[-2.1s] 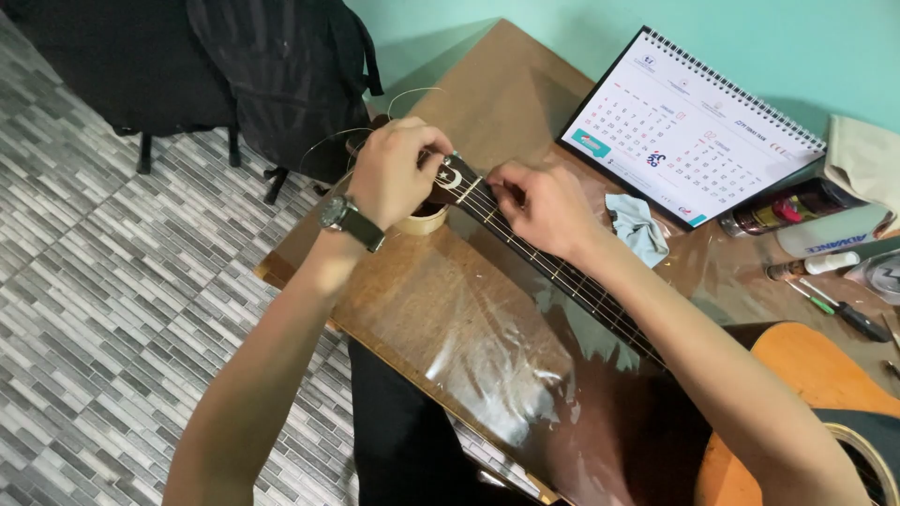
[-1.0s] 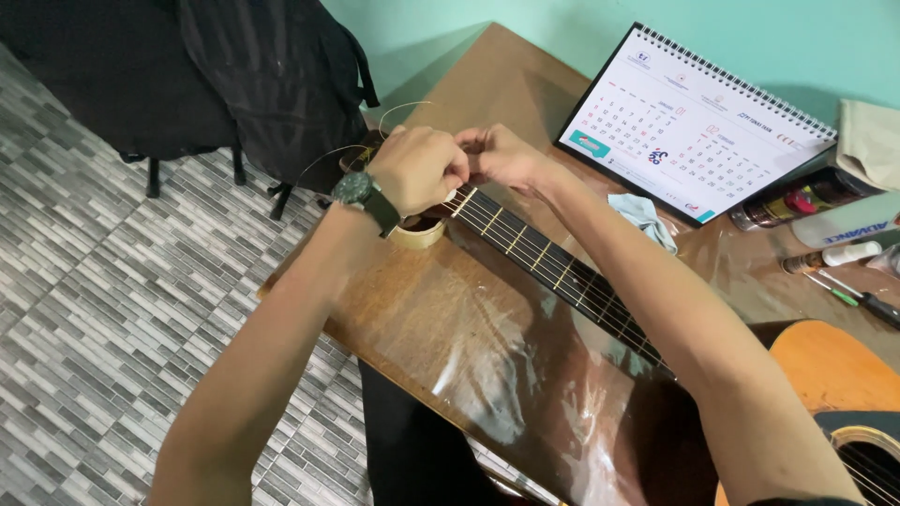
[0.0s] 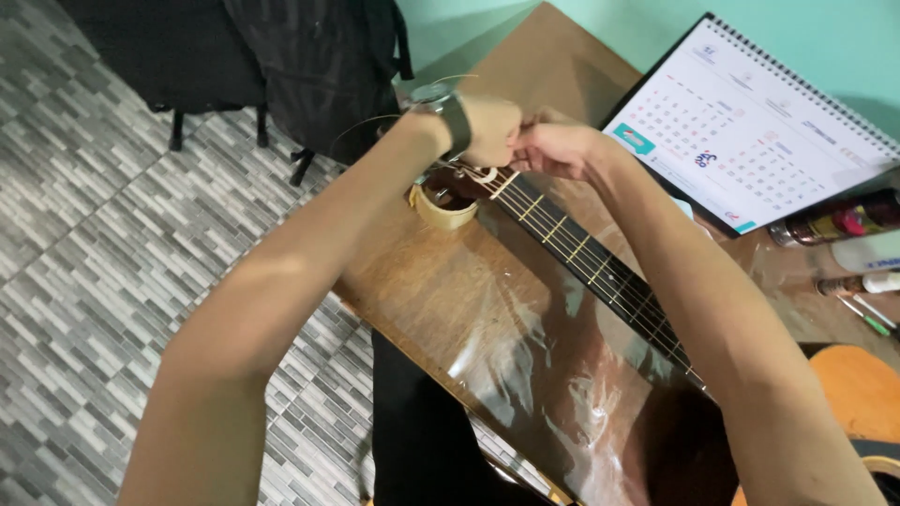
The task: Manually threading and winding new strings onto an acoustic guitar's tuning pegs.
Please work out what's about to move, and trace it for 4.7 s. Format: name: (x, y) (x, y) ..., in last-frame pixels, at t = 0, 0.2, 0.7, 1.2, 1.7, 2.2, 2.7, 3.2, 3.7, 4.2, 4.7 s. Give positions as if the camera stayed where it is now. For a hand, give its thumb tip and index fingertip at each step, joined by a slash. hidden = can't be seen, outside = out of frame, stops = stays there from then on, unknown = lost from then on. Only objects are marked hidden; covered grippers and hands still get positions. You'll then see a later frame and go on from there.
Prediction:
thin steel guitar string: hidden hidden hidden hidden (506, 142) (514, 138) (516, 112) (509, 109) (505, 106) stops
left hand: (498, 155)/(483, 158) (507, 148)/(489, 155) (507, 145)/(493, 160) (498, 150)/(498, 157) (468, 169)/(472, 152) (481, 151)/(491, 169) (510, 130)/(507, 132) (509, 109)/(509, 112) (507, 102)/(507, 109) stops
right hand: (496, 152)/(496, 143) (507, 153)/(503, 146) (510, 154)/(519, 164) (522, 154)/(522, 165) (492, 148)/(487, 149) (492, 160)/(499, 161) (488, 145)/(485, 140) (493, 151)/(489, 153) (483, 144)/(495, 167) (494, 151)/(486, 149) (478, 141)/(510, 162)

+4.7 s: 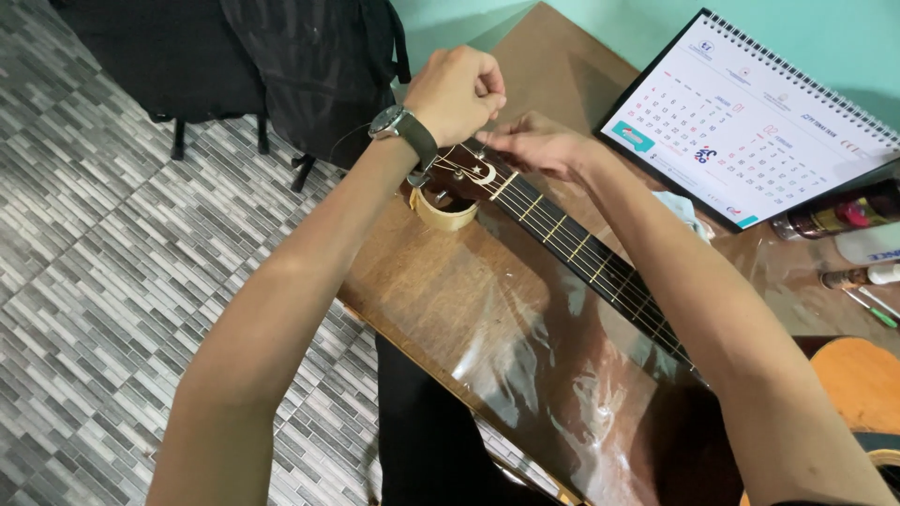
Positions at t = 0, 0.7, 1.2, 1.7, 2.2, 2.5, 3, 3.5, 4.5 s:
thin steel guitar string: (496, 107) (490, 108) (483, 109) (480, 109) (481, 107) (480, 106) (485, 105) (476, 102) (462, 93)
left hand: (501, 97)/(499, 104) (493, 92)/(492, 102) (486, 87)/(486, 93) (482, 88)/(481, 91) (481, 81)/(486, 85) (480, 80)/(480, 85) (486, 81)/(489, 87) (481, 78)/(483, 84) (460, 79)/(459, 81)
right hand: (476, 141)/(508, 162) (479, 138)/(478, 157) (486, 144)/(492, 158) (474, 134)/(516, 158) (496, 147)/(487, 147) (494, 134)/(502, 157) (529, 162)/(520, 161) (474, 141)/(520, 159) (491, 144)/(480, 145)

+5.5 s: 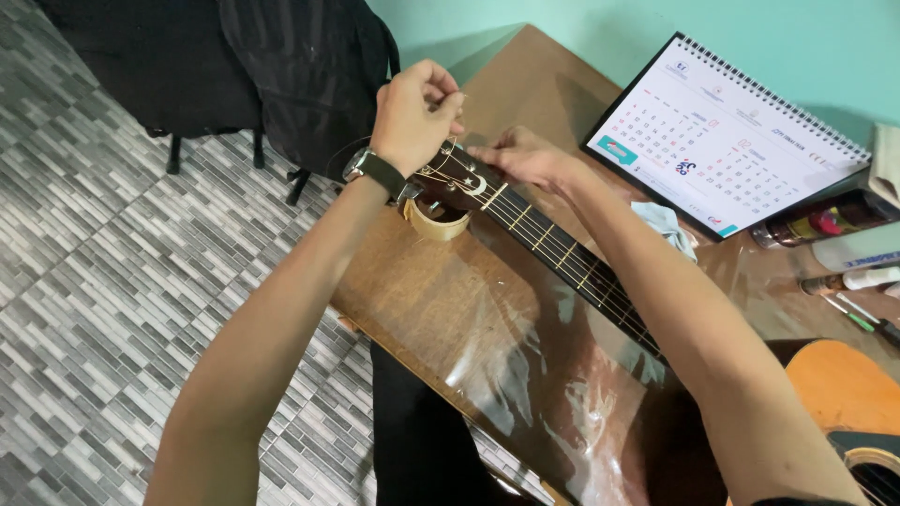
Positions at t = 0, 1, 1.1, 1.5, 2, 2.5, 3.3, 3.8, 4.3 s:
thin steel guitar string: (458, 110) (452, 123) (452, 126) (470, 163) (480, 163) (478, 155) (477, 156) (476, 155) (487, 139)
left hand: (461, 95)/(454, 99) (451, 111)/(447, 114) (453, 113)/(447, 117) (456, 170)/(461, 155) (458, 164)/(453, 167) (465, 163)/(461, 163) (454, 165)/(458, 168) stops
right hand: (466, 154)/(505, 168) (498, 171)/(498, 183) (504, 168)/(500, 179) (479, 175)/(476, 175) (495, 177)/(490, 174) (479, 163)/(474, 157) (492, 168)/(489, 167) (484, 162)/(482, 165) (495, 143)/(510, 142)

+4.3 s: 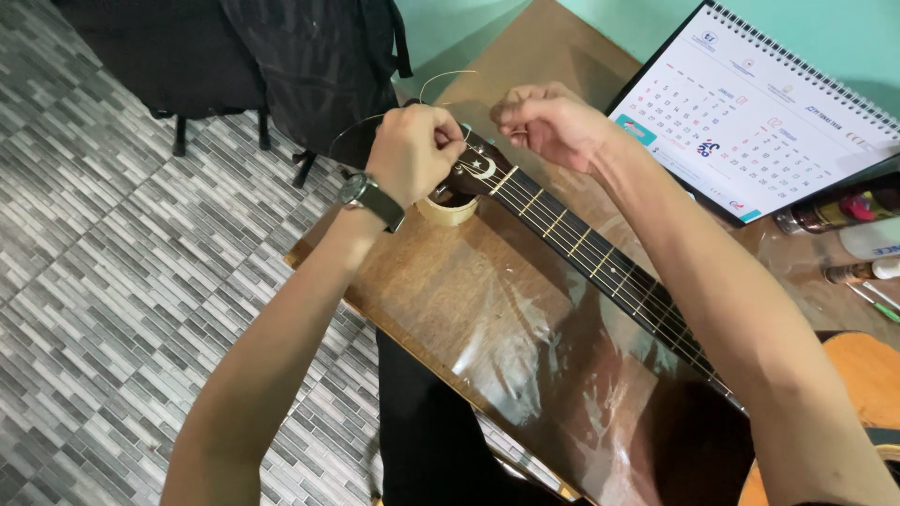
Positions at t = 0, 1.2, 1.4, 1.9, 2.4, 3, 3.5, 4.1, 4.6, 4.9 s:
thin steel guitar string: (492, 118) (511, 84) (509, 73) (516, 72) (551, 125) (649, 211) (651, 217) hidden hidden hidden
left hand: (458, 144)/(460, 147) (479, 130)/(480, 139) (479, 122)/(488, 127) (511, 132)/(510, 132) (526, 77)/(520, 84) (540, 93)/(533, 108) (576, 140)/(562, 128) (559, 106)/(559, 111) (468, 91)/(448, 72) (489, 137)/(481, 122)
right hand: (501, 122)/(517, 122) (537, 14)/(588, 39) (529, 1)/(589, 26) outside/(571, 21) (575, 136)/(563, 144) (659, 221)/(664, 230) (656, 239)/(661, 253) (687, 249)/(700, 239) (642, 192)/(634, 172) (486, 135)/(481, 129)

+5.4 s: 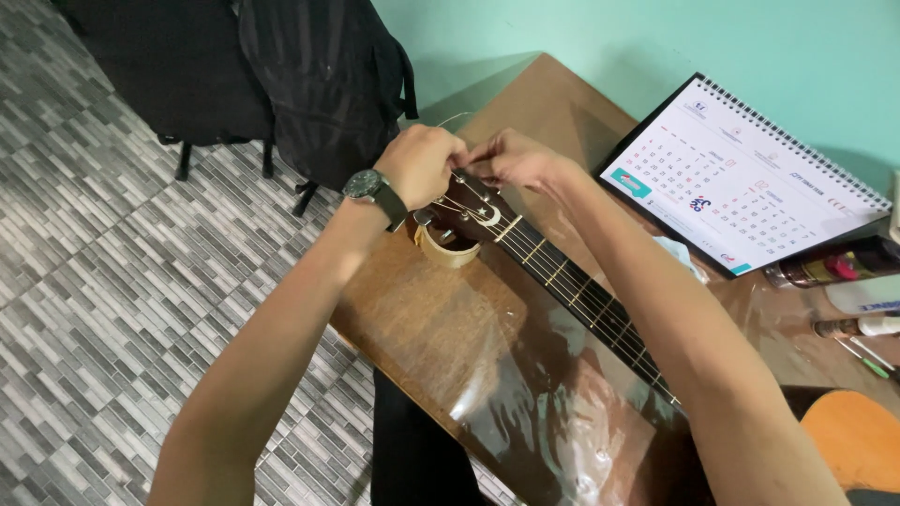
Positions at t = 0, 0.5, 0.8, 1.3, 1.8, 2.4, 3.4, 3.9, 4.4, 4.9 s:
left hand: (447, 166)/(460, 172) (449, 166)/(449, 175) (450, 160)/(446, 167) (466, 173)/(474, 176) (535, 284)/(539, 236) (534, 281)/(543, 243) (533, 282)/(552, 251) (535, 282)/(556, 250) (536, 281)/(555, 252) (529, 269)/(551, 238)
right hand: (470, 175)/(459, 173) (473, 178)/(464, 174) (480, 185)/(468, 173) (481, 186)/(473, 175) (482, 184)/(455, 163) (478, 179)/(461, 165) (476, 178)/(462, 167) (473, 176)/(463, 173) (463, 171)/(457, 162) (465, 173)/(473, 186)

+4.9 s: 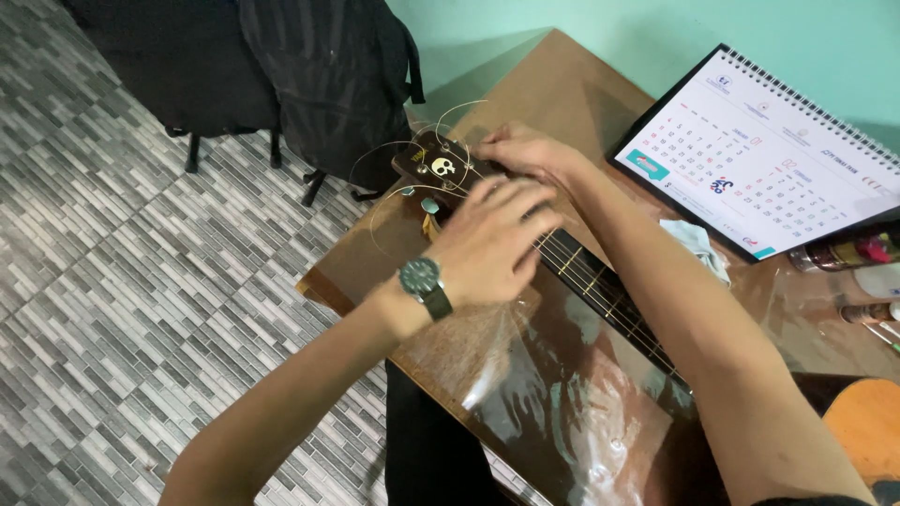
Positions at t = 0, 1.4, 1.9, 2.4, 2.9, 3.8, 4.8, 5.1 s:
curled bronze guitar string: (449, 111) (452, 97) (409, 101) (412, 74) (392, 81) (461, 108) (484, 105) (483, 100)
left hand: (541, 255)/(563, 222) (454, 151)/(457, 154) (434, 156)/(434, 159) (471, 146)/(456, 154) (412, 136)/(435, 109) (436, 135)/(433, 151) (469, 158)/(470, 140) (473, 173)/(469, 149)
right hand: (473, 156)/(482, 170) (489, 165)/(479, 144) (472, 157)/(470, 159) (485, 162)/(474, 158) (485, 161)/(479, 163) (493, 169)/(476, 158) (481, 162)/(472, 163) (482, 162)/(463, 149)

